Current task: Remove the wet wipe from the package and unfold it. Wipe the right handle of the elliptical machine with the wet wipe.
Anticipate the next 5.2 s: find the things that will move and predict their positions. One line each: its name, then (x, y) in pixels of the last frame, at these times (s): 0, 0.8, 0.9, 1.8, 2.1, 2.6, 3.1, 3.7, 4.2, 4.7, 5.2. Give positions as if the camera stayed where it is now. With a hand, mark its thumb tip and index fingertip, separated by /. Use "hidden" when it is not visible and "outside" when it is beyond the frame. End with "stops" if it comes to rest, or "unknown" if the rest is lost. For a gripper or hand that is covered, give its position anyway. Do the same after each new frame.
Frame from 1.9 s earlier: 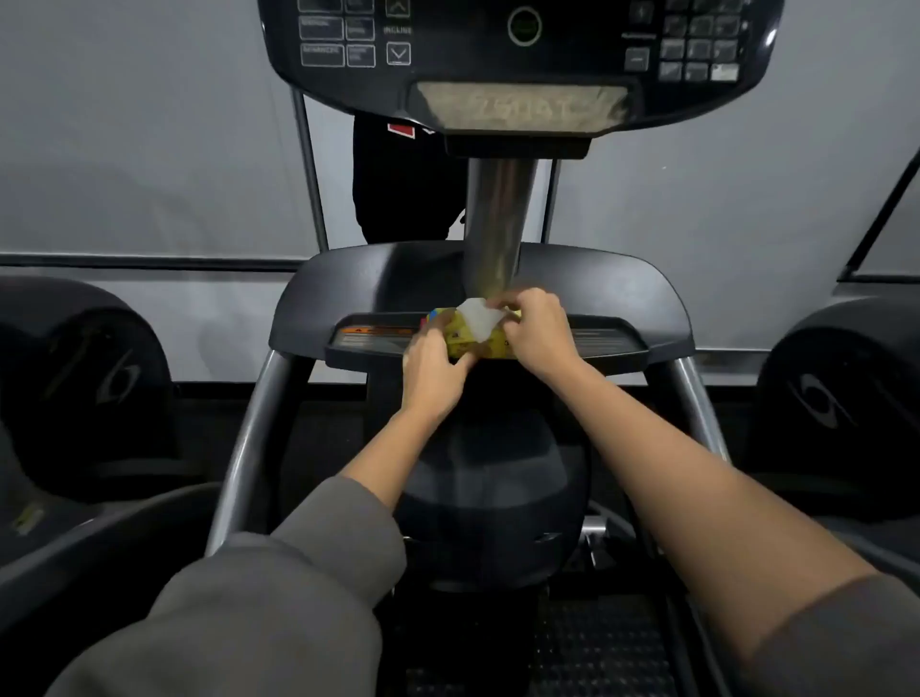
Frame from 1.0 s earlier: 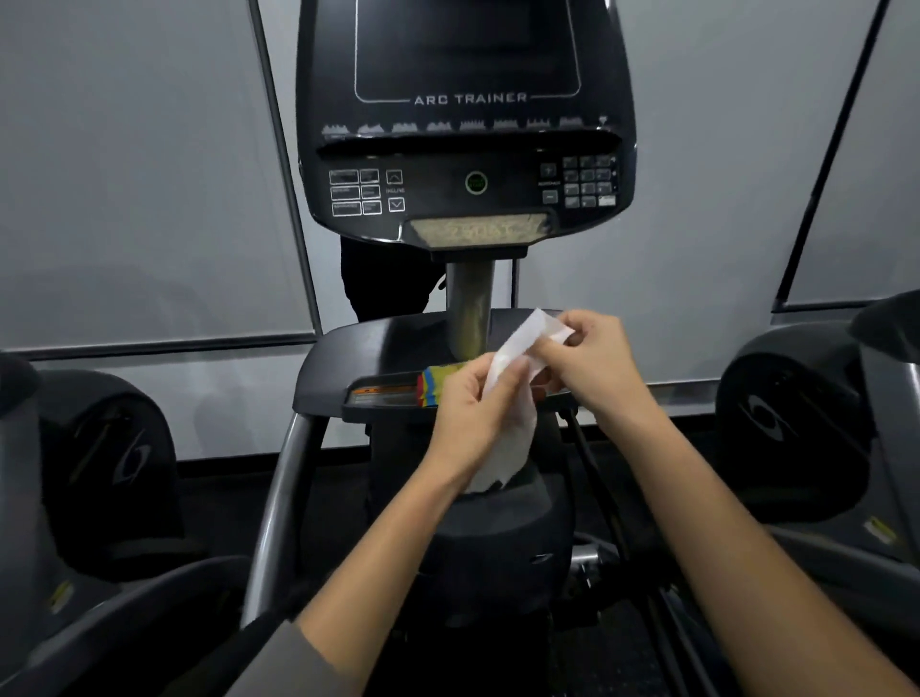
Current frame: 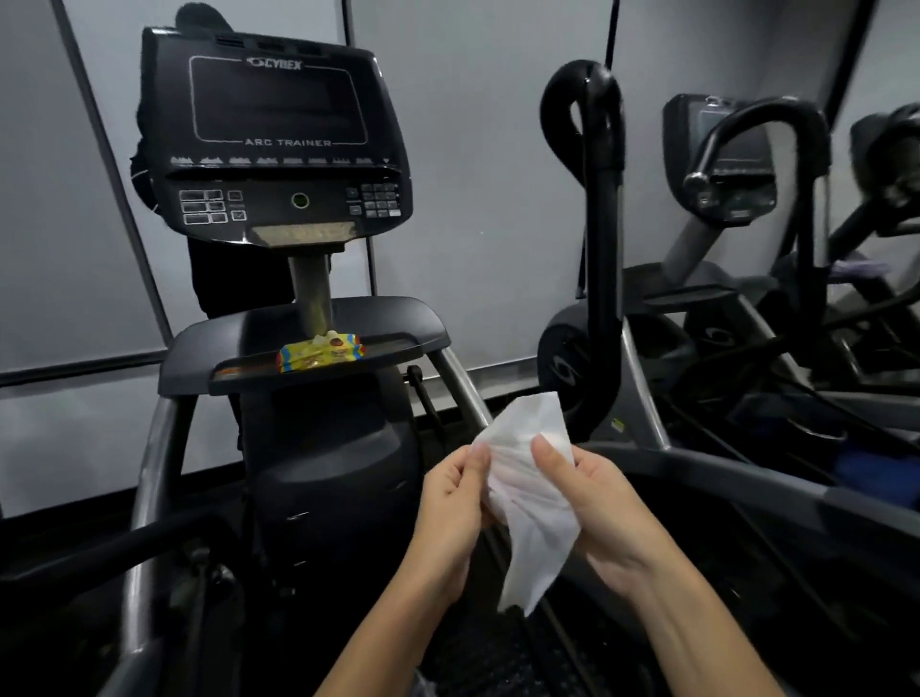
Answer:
white wet wipe: (529, 496) (639, 394) (641, 373) (686, 233) (639, 163) (586, 133) (599, 204) (603, 199) (619, 189) (578, 143) (587, 89)
left hand: (488, 441)/(521, 456) (557, 324)/(582, 338) (575, 293)/(601, 316) (644, 174)/(604, 165) (626, 170)/(614, 175) (627, 169)/(622, 174) stops
right hand: (529, 439)/(497, 450) (691, 361)/(711, 356) (708, 345)/(722, 341) (714, 202)/(686, 208) (645, 159)/(621, 173) (601, 140)/(586, 164) (615, 191)/(605, 186) (615, 184)/(611, 179) (641, 168)/(626, 180) (584, 189)/(583, 161) (579, 114)/(566, 115)

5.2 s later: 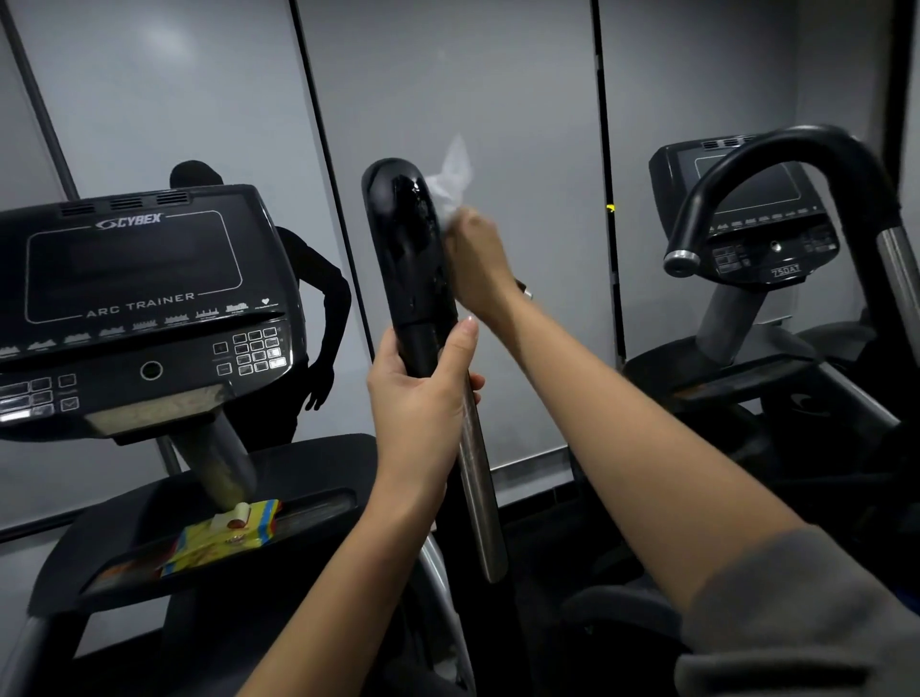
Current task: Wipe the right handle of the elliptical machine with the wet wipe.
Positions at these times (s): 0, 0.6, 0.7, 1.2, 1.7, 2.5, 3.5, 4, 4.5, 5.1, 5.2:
white wet wipe: (448, 187) (518, 197) (462, 205) (531, 216) (443, 189) (365, 90) (364, 238) (335, 160) (404, 281) (336, 168) (350, 152)
left hand: (469, 315)/(462, 321) (474, 318)/(462, 326) (470, 319)/(461, 328) (472, 317)/(462, 324) (464, 309)/(461, 321) (339, 74)/(372, 86) (365, 197)/(418, 216) (344, 166)/(374, 159) (375, 227)/(383, 228) (332, 130)/(396, 154) (310, 131)/(396, 160)
right hand: (443, 221)/(435, 224) (510, 213)/(501, 229) (450, 222)/(442, 230) (546, 213)/(521, 201) (427, 218)/(403, 206) (361, 94)/(327, 86) (372, 285)/(394, 284) (381, 286)/(404, 288) stops

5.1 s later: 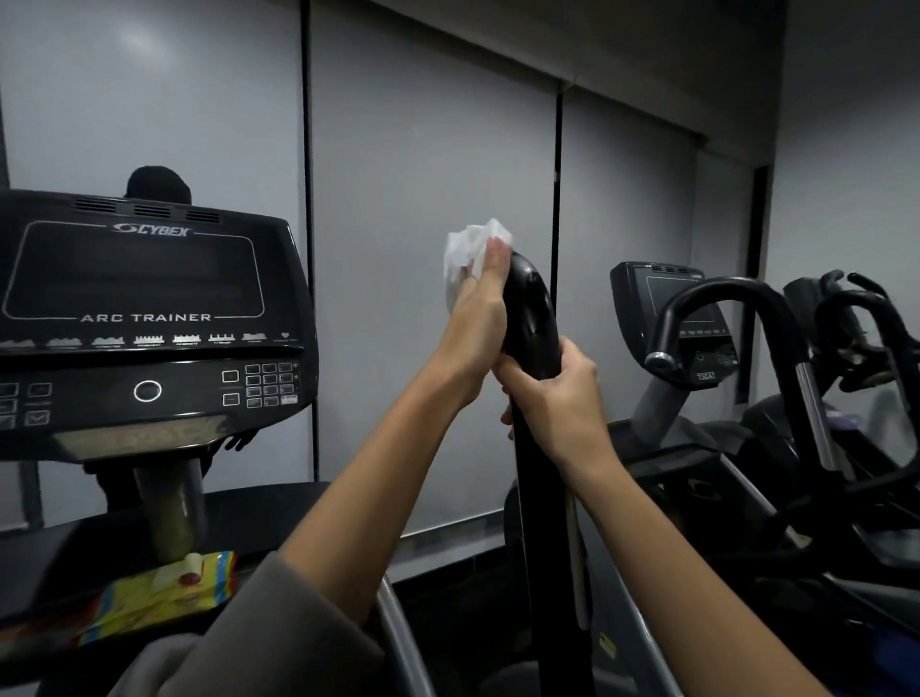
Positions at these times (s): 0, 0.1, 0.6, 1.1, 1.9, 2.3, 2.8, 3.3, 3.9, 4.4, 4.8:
white wet wipe: (471, 250) (491, 242) (517, 242) (489, 271) (542, 282) (523, 285) (595, 371) (673, 429) (554, 343) (535, 268) (534, 298)
left hand: (493, 227)/(515, 248) (476, 223)/(517, 254) (498, 227)/(535, 268) (545, 255)/(565, 304) (565, 277)/(505, 231) (517, 330)/(495, 270) (645, 450)/(600, 347) (597, 473)/(511, 394) (582, 479)/(547, 428) (588, 481)/(545, 423) (551, 486)/(519, 477)
right hand: (493, 357)/(513, 359) (493, 357)/(514, 359) (494, 357)/(516, 360) (491, 355)/(512, 354) (507, 369)/(508, 346) (492, 373)/(513, 352) (631, 330)/(569, 355) (701, 409)/(673, 388) (562, 327)/(529, 360) (510, 281)/(497, 258) (538, 375)/(557, 303)

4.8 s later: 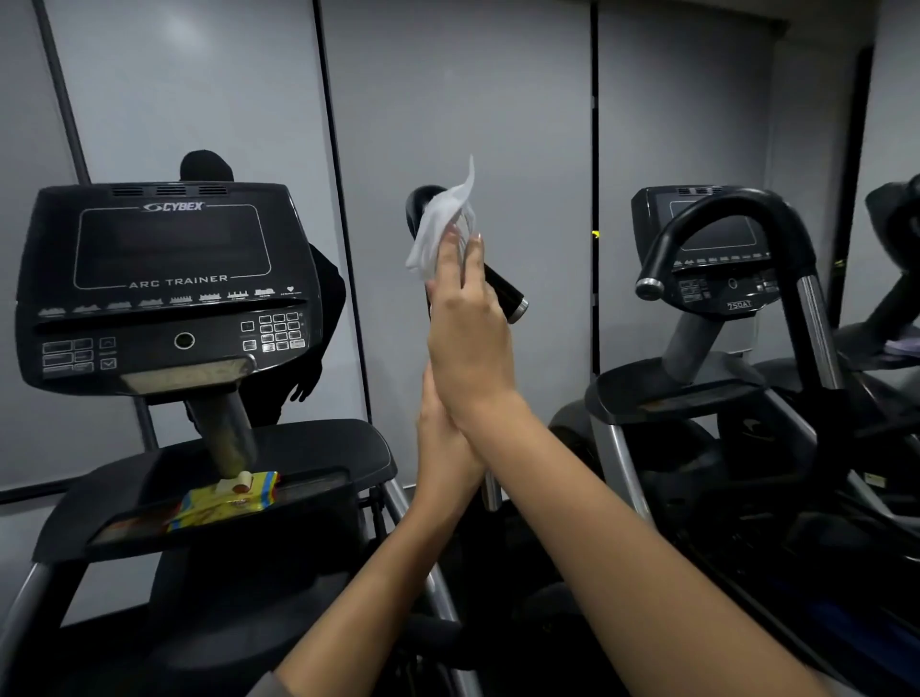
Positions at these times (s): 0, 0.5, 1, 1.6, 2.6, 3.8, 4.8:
white wet wipe: (443, 227) (440, 274) (501, 374) (448, 296) (443, 270) (479, 507) (490, 428)
left hand: (477, 397)/(459, 393) (501, 396)/(472, 358) (525, 425)/(460, 354) (497, 428)/(479, 402) (381, 401)/(412, 400) (493, 419)/(502, 422) (453, 365)/(465, 359)
right hand: (455, 298)/(466, 230) (424, 244)/(444, 198) (515, 335)/(493, 315) (426, 327)/(470, 298) (407, 305)/(420, 329) (454, 286)/(447, 290) (449, 282)/(450, 291)

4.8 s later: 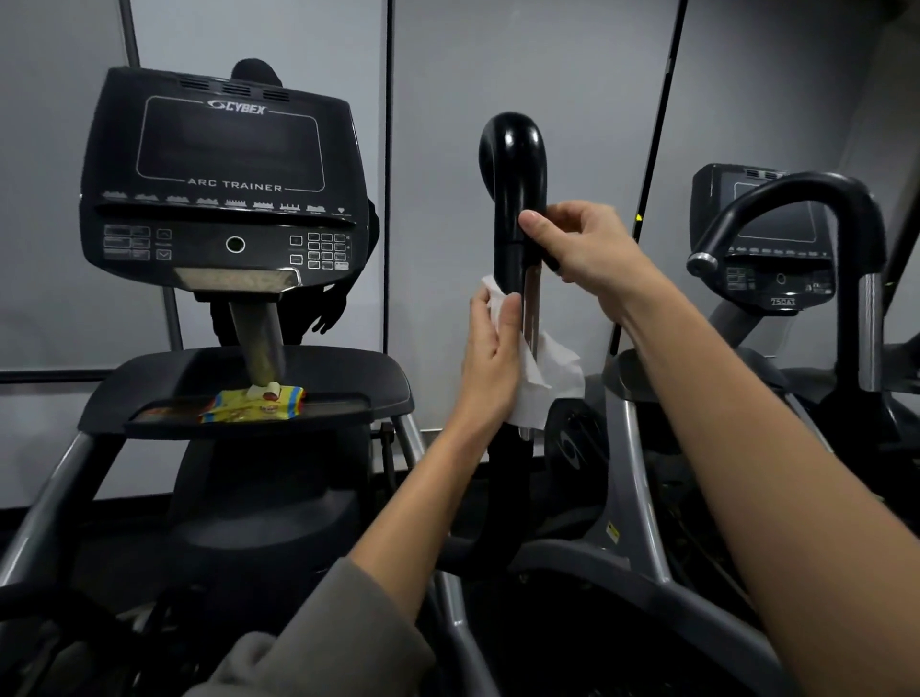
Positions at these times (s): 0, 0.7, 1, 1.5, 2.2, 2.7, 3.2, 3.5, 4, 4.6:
white wet wipe: (535, 362) (503, 326) (528, 433) (524, 327) (518, 441) (534, 506) (537, 539) (559, 482) (475, 524) (530, 433)
left hand: (511, 295)/(520, 293) (538, 302)/(506, 299) (512, 363)/(516, 370) (549, 296)/(514, 288) (474, 384)/(524, 404) (506, 428)/(530, 453) (492, 442)/(517, 459) (506, 332)/(521, 349) (530, 345)/(516, 342) (526, 348)/(523, 349)
right hand: (522, 211)/(518, 222) (524, 208)/(521, 222) (523, 208)/(522, 220) (524, 209)/(525, 225) (525, 209)/(526, 220) (529, 223)/(538, 237) (516, 465)/(504, 504) (568, 419)/(555, 428) (543, 481)/(514, 473) (529, 407)/(527, 420)

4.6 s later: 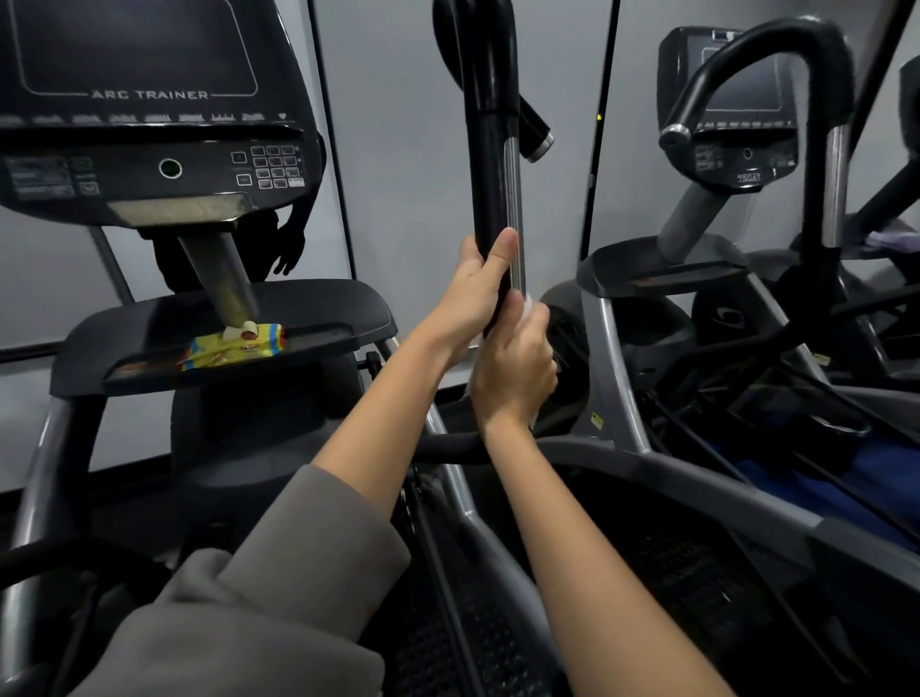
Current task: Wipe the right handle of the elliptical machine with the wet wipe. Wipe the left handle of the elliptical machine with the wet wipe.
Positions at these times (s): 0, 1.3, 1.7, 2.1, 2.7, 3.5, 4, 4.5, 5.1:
white wet wipe: (522, 319) (530, 369) (297, 370) outside outside outside outside outside outside
left hand: (510, 232)/(506, 238) (488, 265)/(477, 258) (62, 350)/(66, 302) unknown
right hand: (520, 291)/(517, 308) (557, 341)/(536, 341) (348, 316)/(315, 315) outside outside outside outside outside outside

